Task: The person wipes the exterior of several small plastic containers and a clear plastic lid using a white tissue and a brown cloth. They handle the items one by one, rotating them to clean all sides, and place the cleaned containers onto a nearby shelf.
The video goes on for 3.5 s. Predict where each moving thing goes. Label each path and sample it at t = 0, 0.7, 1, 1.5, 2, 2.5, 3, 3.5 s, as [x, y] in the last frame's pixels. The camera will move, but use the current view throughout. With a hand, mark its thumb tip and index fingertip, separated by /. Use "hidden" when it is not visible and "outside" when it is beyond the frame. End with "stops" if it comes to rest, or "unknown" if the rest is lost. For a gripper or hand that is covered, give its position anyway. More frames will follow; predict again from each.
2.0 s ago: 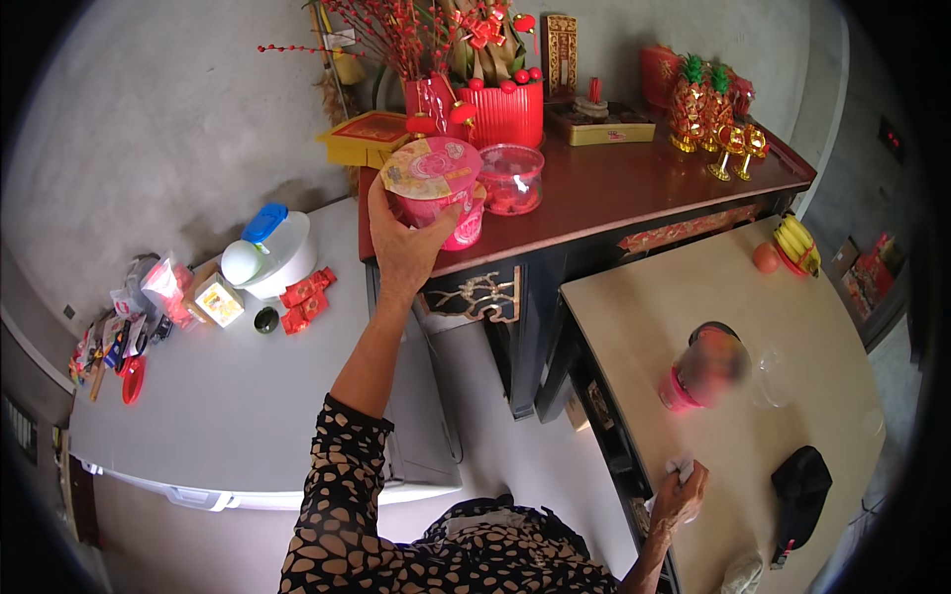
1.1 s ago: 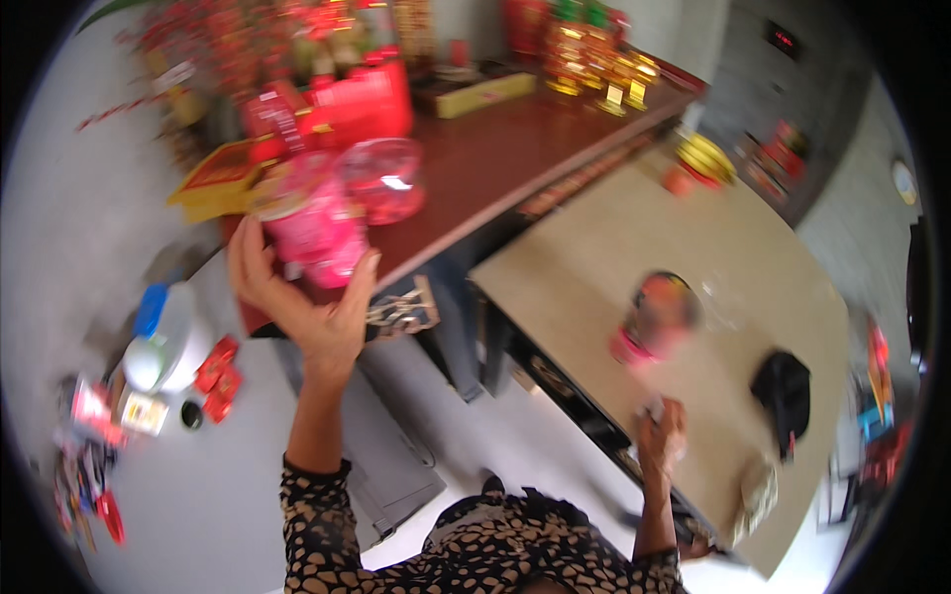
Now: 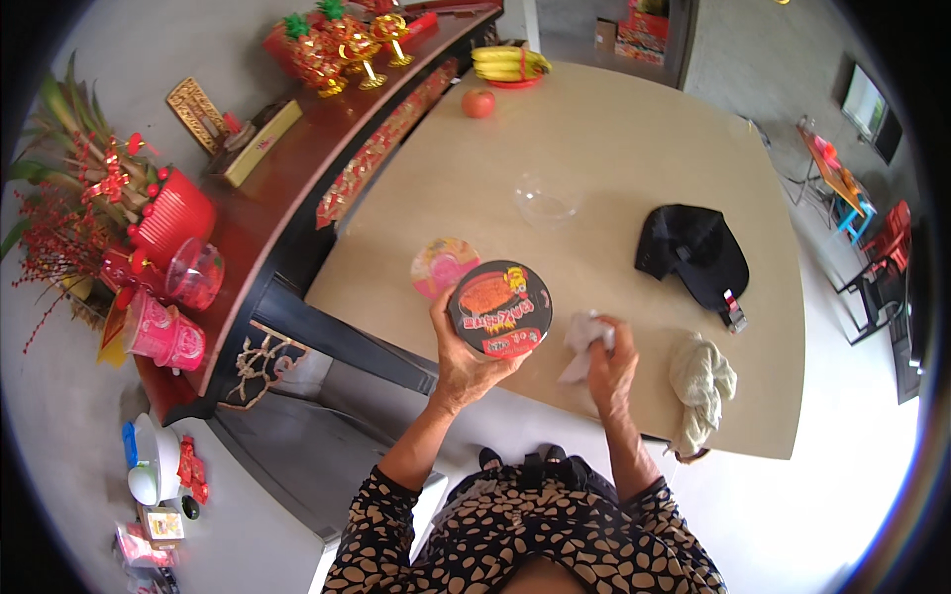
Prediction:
black noodle cup: [501, 309] [558, 353] [558, 353] [566, 340] [549, 358] [573, 324] [569, 350] [564, 346]
white tissue: [585, 343] [572, 348] [571, 318] [576, 368] [551, 323] [601, 352] [585, 306] [578, 330]
left hand: [532, 350]/[460, 282] [584, 392]/[540, 325] [587, 386]/[538, 321] [584, 392]/[542, 321] [583, 391]/[551, 321] [577, 381]/[557, 330] [591, 386]/[551, 318] [589, 381]/[551, 317]
right hand: [596, 346]/[592, 320] [580, 388]/[569, 358] [577, 344]/[564, 317] [552, 394]/[535, 373] [561, 342]/[549, 318] [533, 386]/[526, 374] [589, 323]/[589, 291] [548, 362]/[555, 328]

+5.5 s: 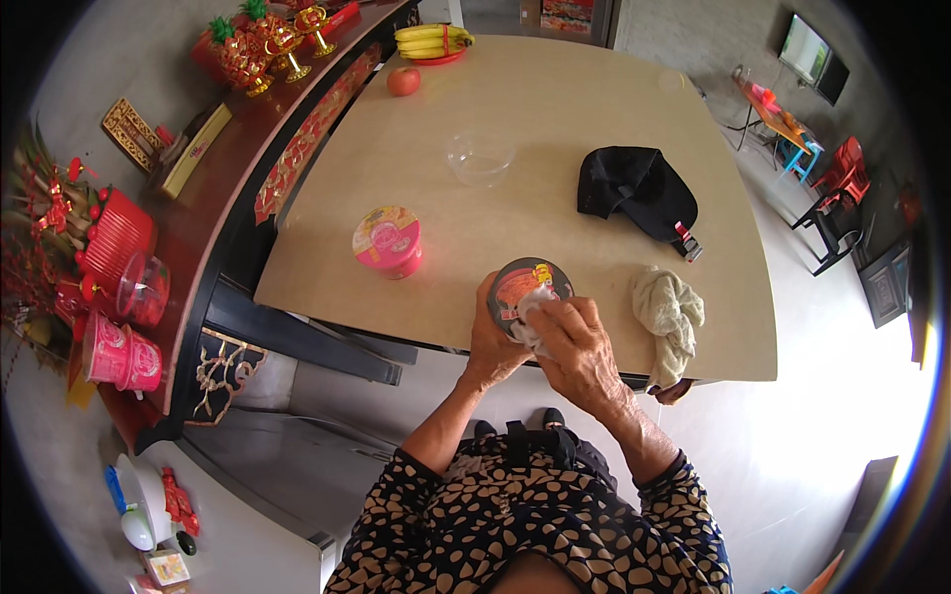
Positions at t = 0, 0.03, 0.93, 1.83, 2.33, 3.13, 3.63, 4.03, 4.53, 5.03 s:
black noodle cup: [526, 296] [528, 294] [530, 287] [511, 290] [527, 308] [529, 318] [494, 307] [523, 330] [489, 292] [502, 301]
white tissue: [533, 313] [528, 323] [501, 323] [578, 331] [567, 259] [577, 273] [521, 343] [554, 271] [500, 342] [552, 281]
left hand: [551, 337]/[505, 273] [550, 337]/[505, 274] [539, 332]/[508, 278] [530, 315]/[476, 257] [539, 341]/[495, 273] [533, 351]/[502, 270] [494, 321]/[475, 275] [504, 361]/[491, 277] [463, 311]/[460, 270] [485, 313]/[475, 260]
right hand: [542, 347]/[536, 307] [540, 352]/[531, 312] [510, 341]/[496, 321] [564, 347]/[582, 316] [571, 270]/[564, 264] [574, 270]/[557, 268] [507, 361]/[525, 336] [558, 271]/[535, 273] [502, 358]/[506, 328] [541, 290]/[550, 259]

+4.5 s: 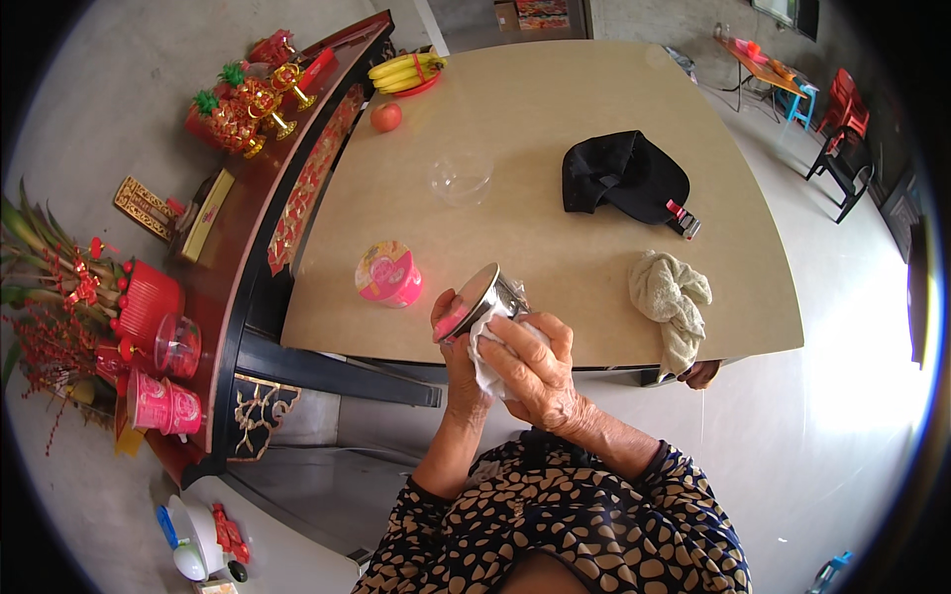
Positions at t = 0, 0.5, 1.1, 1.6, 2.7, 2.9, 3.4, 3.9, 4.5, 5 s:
black noodle cup: [480, 307] [493, 314] [487, 321] [474, 313] [465, 334] [478, 339] [487, 332] [465, 319] [508, 321] [467, 328]
white tissue: [487, 353] [533, 287] [525, 274] [508, 301] [502, 317] [522, 300] [529, 288] [498, 356] [563, 274] [515, 299]
left hand: [453, 329]/[453, 291] [474, 328]/[466, 279] [470, 352]/[468, 287] [466, 328]/[452, 284] [464, 371]/[444, 305] [471, 378]/[448, 304] [453, 358]/[446, 304] [427, 346]/[461, 312] [501, 359]/[458, 298] [448, 330]/[451, 303]
right hand: [495, 368]/[487, 340] [524, 298]/[528, 266] [518, 279]/[513, 271] [510, 340]/[503, 293] [495, 345]/[498, 306] [517, 311]/[513, 288] [533, 293]/[516, 289] [489, 376]/[499, 340] [550, 306]/[550, 267] [511, 314]/[506, 284]

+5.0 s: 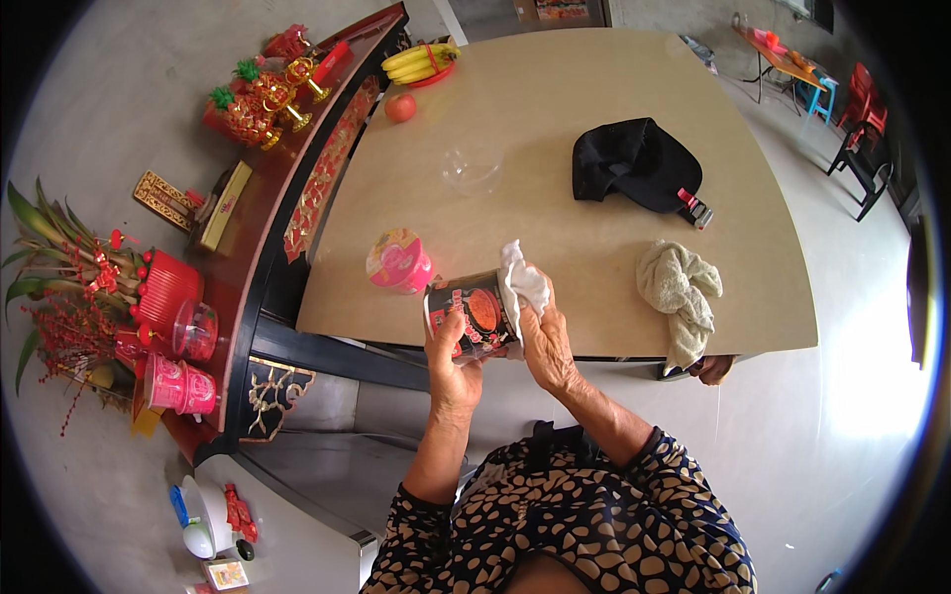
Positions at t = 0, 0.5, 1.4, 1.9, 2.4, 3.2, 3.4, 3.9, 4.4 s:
black noodle cup: [471, 315] [451, 310] [470, 307] [499, 317] [504, 324] [500, 345] [509, 337] [504, 337] [512, 322]
white tissue: [520, 287] [498, 298] [534, 340] [517, 282] [528, 311] [504, 326] [510, 302] [511, 307] [541, 293]
left hand: [451, 315]/[457, 289] [433, 317]/[451, 286] [462, 314]/[440, 280] [506, 326]/[465, 281] [526, 347]/[482, 285] [533, 368]/[482, 288] [543, 367]/[489, 288] [542, 368]/[486, 287] [541, 354]/[488, 279]
right hand: [515, 301]/[512, 272] [482, 336]/[483, 287] [524, 343]/[531, 306] [524, 297]/[519, 273] [533, 341]/[530, 302] [516, 347]/[503, 308] [513, 303]/[509, 287] [517, 324]/[513, 290] [533, 318]/[551, 274]

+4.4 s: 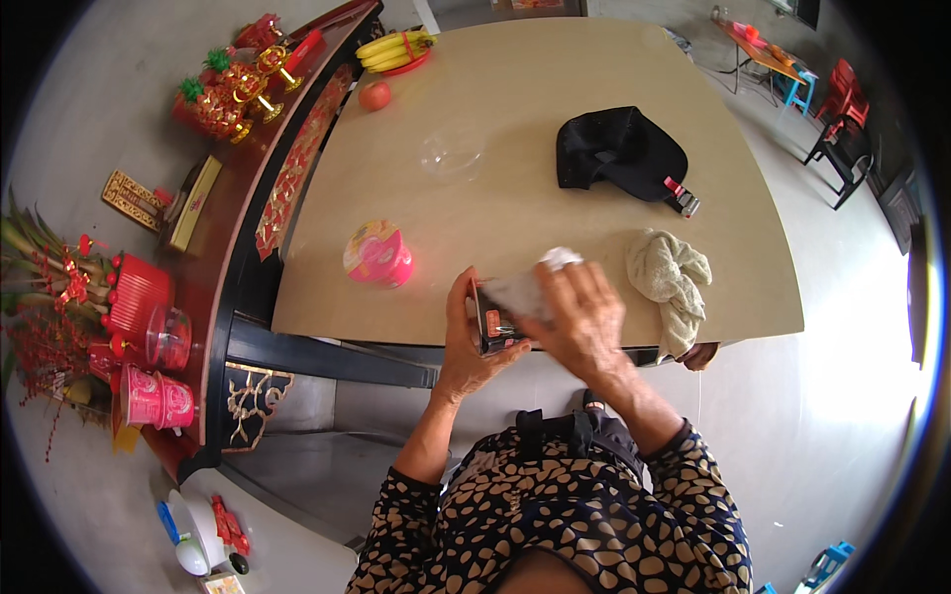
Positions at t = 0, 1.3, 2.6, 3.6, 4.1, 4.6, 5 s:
black noodle cup: [499, 316] [539, 294] [574, 311] [594, 293] [558, 298] [609, 297] [608, 300]
white tissue: [529, 285] [548, 220] stops
beige towel: [669, 284] [588, 297] [606, 274] [609, 286] [668, 295] [698, 265] [698, 265]
left hand: [530, 348]/[472, 272] [583, 331]/[524, 249] [592, 339]/[570, 260] [606, 313]/[543, 245] [574, 328]/[520, 252] [611, 351]/[543, 253] [595, 324]/[589, 274]
right hand: [521, 312]/[541, 265] [583, 330]/[592, 280] [605, 304]/[613, 256] [635, 281]/[626, 251] [677, 292]/[696, 249] [622, 334]/[626, 264] [688, 366]/[677, 360]

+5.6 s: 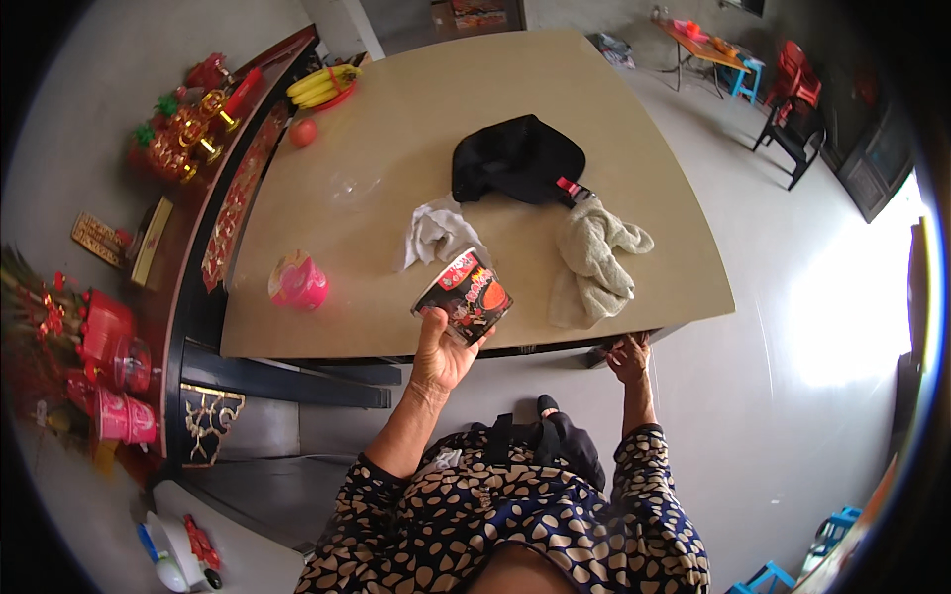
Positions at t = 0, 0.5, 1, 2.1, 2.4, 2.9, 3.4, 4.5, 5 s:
black noodle cup: [465, 297] [436, 313] [396, 323] [333, 322] [334, 325] [349, 326] [366, 326] [360, 327] [352, 336]
brown cloth: [630, 349] [504, 375] [412, 310] [330, 314] [331, 319] [337, 325] [345, 330] [328, 289] [330, 296]
left hand: [436, 311]/[459, 279] [408, 325]/[429, 292] [393, 345]/[390, 291] [333, 347]/[340, 300] [332, 354]/[340, 301] [394, 363]/[326, 300] [405, 371]/[347, 302] [399, 353]/[342, 301] [391, 364]/[333, 311]
right hand: [626, 331]/[630, 333] [561, 366]/[556, 344] [423, 340]/[411, 290] [358, 347]/[339, 301] [357, 352]/[334, 318] [374, 347]/[350, 316] [378, 353]/[347, 332] [340, 304]/[329, 283] [340, 291]/[329, 271]

